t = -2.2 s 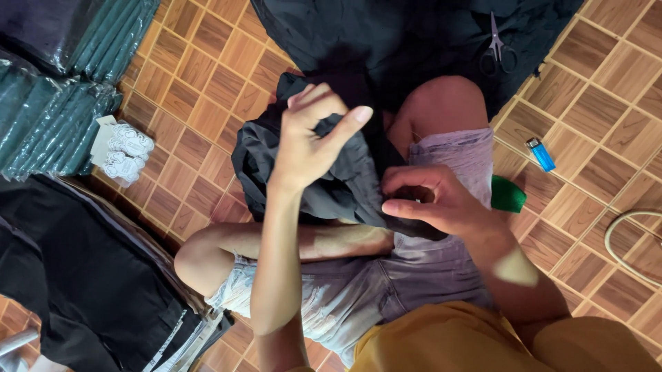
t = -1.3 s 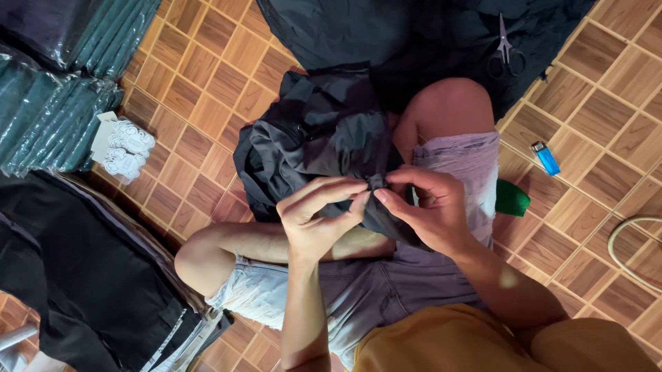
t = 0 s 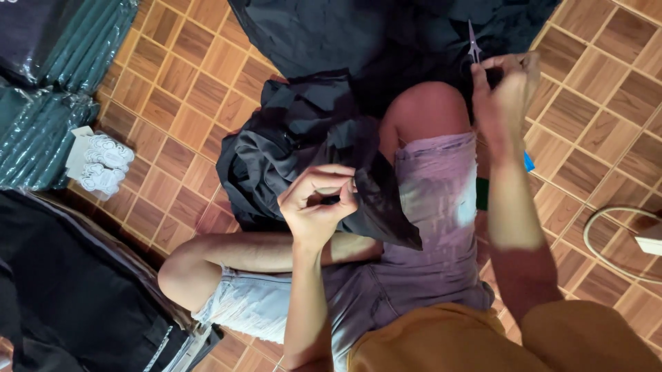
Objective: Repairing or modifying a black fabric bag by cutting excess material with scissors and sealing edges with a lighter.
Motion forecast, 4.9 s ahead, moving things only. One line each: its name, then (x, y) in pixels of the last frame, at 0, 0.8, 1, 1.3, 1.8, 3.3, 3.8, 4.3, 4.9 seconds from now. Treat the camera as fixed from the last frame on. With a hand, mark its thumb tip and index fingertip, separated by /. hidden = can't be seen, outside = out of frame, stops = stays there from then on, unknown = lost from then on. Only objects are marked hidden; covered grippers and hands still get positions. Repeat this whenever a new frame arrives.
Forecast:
black fabric bag: (310, 157) (298, 155) (298, 151) (299, 150) stops
black-handled scissors: (475, 54) (404, 202) (396, 227) (385, 229) (383, 221) (431, 194) (409, 165) (414, 167) (406, 175)
left hand: (352, 188)/(342, 184) (346, 175)/(343, 176) (347, 174)/(343, 176) (347, 177)/(345, 176) (349, 178)/(345, 178) (344, 183)/(340, 183) (351, 188)/(348, 189) (347, 188)/(345, 190) (360, 193)/(350, 176)
right hand: (473, 71)/(480, 71) (425, 219)/(430, 225) (396, 252)/(404, 258) (388, 247)/(402, 263) (386, 235)/(397, 252) (396, 217)/(405, 201) (367, 182)/(391, 176) (367, 181)/(392, 178) (361, 188)/(386, 183)

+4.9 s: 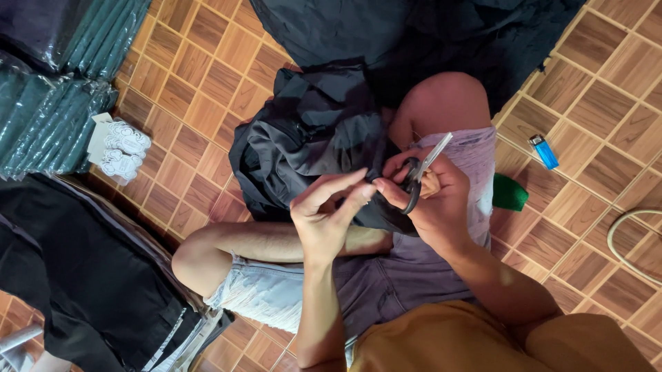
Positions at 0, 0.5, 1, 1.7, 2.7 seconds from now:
black-handled scissors: (419, 174) (422, 172) (419, 172) (414, 170) (397, 230)
left hand: (371, 189)/(361, 172) (363, 186)/(362, 185) (362, 190)/(363, 190) (362, 190)/(363, 195) (364, 186)/(360, 189)
right hand: (372, 185)/(398, 180) (375, 181)/(397, 177) (373, 181)/(396, 178) (368, 179)/(388, 172) (383, 252)/(402, 257)

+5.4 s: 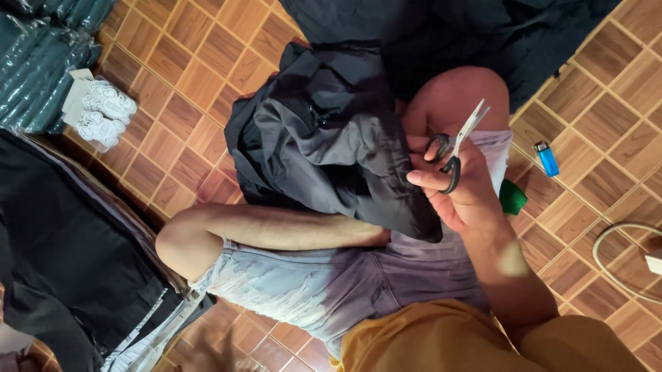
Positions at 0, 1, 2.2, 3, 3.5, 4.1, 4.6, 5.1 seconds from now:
black fabric bag: (323, 139) (314, 138) (318, 130) stops
black-handled scissors: (455, 151) (428, 112) (416, 179) (407, 192) (410, 184) (408, 212) (390, 228) (389, 224)
right hand: (403, 177)/(429, 158) (376, 137)/(399, 128) (372, 192)/(397, 185) (366, 195)/(387, 189) (367, 188)/(389, 185) (377, 233)/(391, 226) (378, 254)/(403, 246) (378, 248)/(401, 244)

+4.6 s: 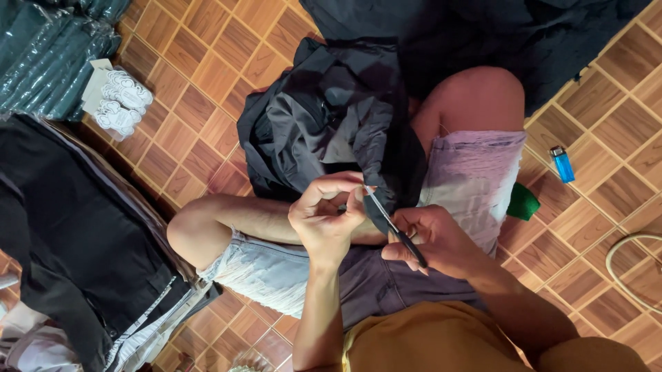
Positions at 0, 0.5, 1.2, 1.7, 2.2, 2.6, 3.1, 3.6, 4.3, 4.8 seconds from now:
black fabric bag: (327, 126) (328, 126) (328, 134) (317, 136) (318, 137) (318, 139) (321, 138) (325, 132) stops
black-handled scissors: (395, 229) (394, 225) (443, 172) (412, 118) (408, 121) (410, 120) (464, 111) (516, 120) (515, 154) (524, 145)
left hand: (364, 187)/(358, 185) (365, 188)/(360, 186) (266, 244)/(262, 236) (311, 355)/(312, 355) (313, 362)/(311, 358) (256, 313)/(243, 293) (451, 241)/(460, 240) (330, 193)/(348, 174) (292, 194)/(296, 203) (267, 209)/(283, 214)
right hand: (382, 256)/(407, 249) (381, 249)/(405, 246) (407, 185)/(429, 155) (380, 150)/(397, 132) (374, 154)/(394, 137) (373, 150)/(392, 129) (414, 124)/(434, 125) (449, 115)/(476, 125) (451, 137)/(480, 157) (466, 142)/(480, 146)

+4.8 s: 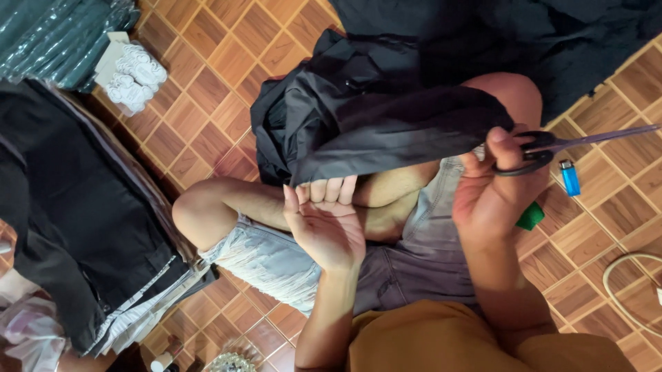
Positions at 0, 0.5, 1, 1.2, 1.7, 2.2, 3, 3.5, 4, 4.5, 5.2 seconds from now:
black fabric bag: (357, 114) (343, 120) (342, 119) (342, 119) (340, 118) (334, 115) (337, 115) (344, 117) (365, 112) (390, 112) (360, 106)
black-handled scissors: (559, 145) (458, 170) (455, 162) (453, 162) (456, 159) (476, 161) (462, 166) (459, 175) outside (638, 146) (577, 146)
left hand: (288, 191)/(304, 196) (295, 183)/(294, 200) (296, 186)/(289, 184) (294, 186)/(289, 171) (316, 192)/(293, 195) (284, 189)/(244, 180) (255, 186)/(230, 183) (317, 188)/(364, 173) (331, 156)/(340, 158) (320, 157)/(327, 144) (329, 156)/(343, 154)
right hand: (498, 138)/(512, 144) (509, 134)/(521, 138) (519, 136)/(527, 131) (517, 137)/(529, 135) (524, 124)/(529, 123) (535, 122)/(536, 116) (524, 135)/(531, 126) (410, 174)/(438, 178) (536, 157)/(550, 166) (580, 178)/(592, 178) (529, 218)/(533, 208)

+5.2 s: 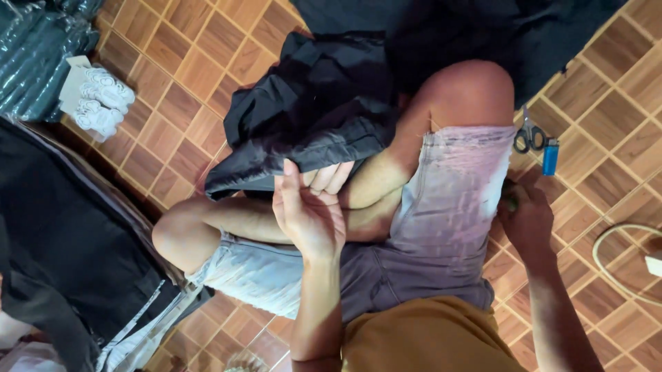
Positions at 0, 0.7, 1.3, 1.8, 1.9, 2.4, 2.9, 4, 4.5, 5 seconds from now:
black fabric bag: (310, 116) (306, 125) (300, 122) (308, 120) (305, 123) (302, 120) (306, 121) (293, 119) stops
green scouring pad: (510, 203) (407, 168) (388, 150) (366, 157) (348, 153) (421, 131) (335, 160) (319, 154) (337, 144) (370, 119)
left hand: (285, 170)/(298, 166) (324, 181)/(311, 168) (314, 184)/(310, 166) (316, 185)/(315, 165) (312, 191)/(313, 174) (253, 187)/(257, 165) (291, 179)/(289, 175) (288, 184)/(303, 189) (285, 181)/(298, 180) (287, 182)/(296, 170)
right hand: (508, 203)/(512, 193) (416, 165)/(430, 136) (389, 159)/(372, 137) (388, 178)/(367, 153) (373, 175)/(346, 156) (423, 138)/(406, 113) (342, 172)/(324, 145) (333, 189)/(304, 167) (342, 184)/(311, 160) (379, 154)/(352, 127)

